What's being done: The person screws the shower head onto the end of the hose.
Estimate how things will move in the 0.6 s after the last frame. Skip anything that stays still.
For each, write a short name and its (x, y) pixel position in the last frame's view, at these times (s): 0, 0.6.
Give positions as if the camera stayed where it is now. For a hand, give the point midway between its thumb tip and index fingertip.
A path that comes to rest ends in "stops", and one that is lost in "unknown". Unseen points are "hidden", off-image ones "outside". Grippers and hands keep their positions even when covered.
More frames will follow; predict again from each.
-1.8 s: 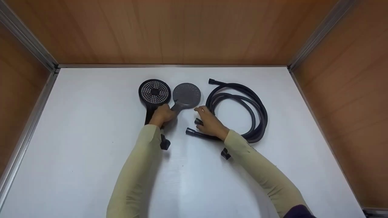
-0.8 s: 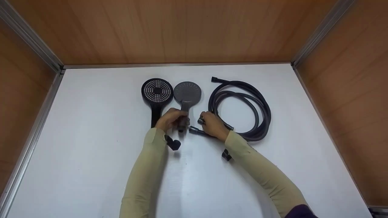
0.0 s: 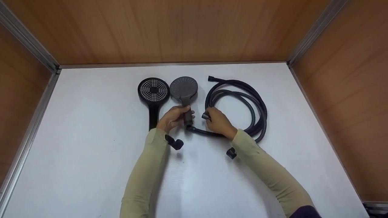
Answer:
grey shower head: (185, 97) (173, 89)
left hand: (187, 108) (182, 101)

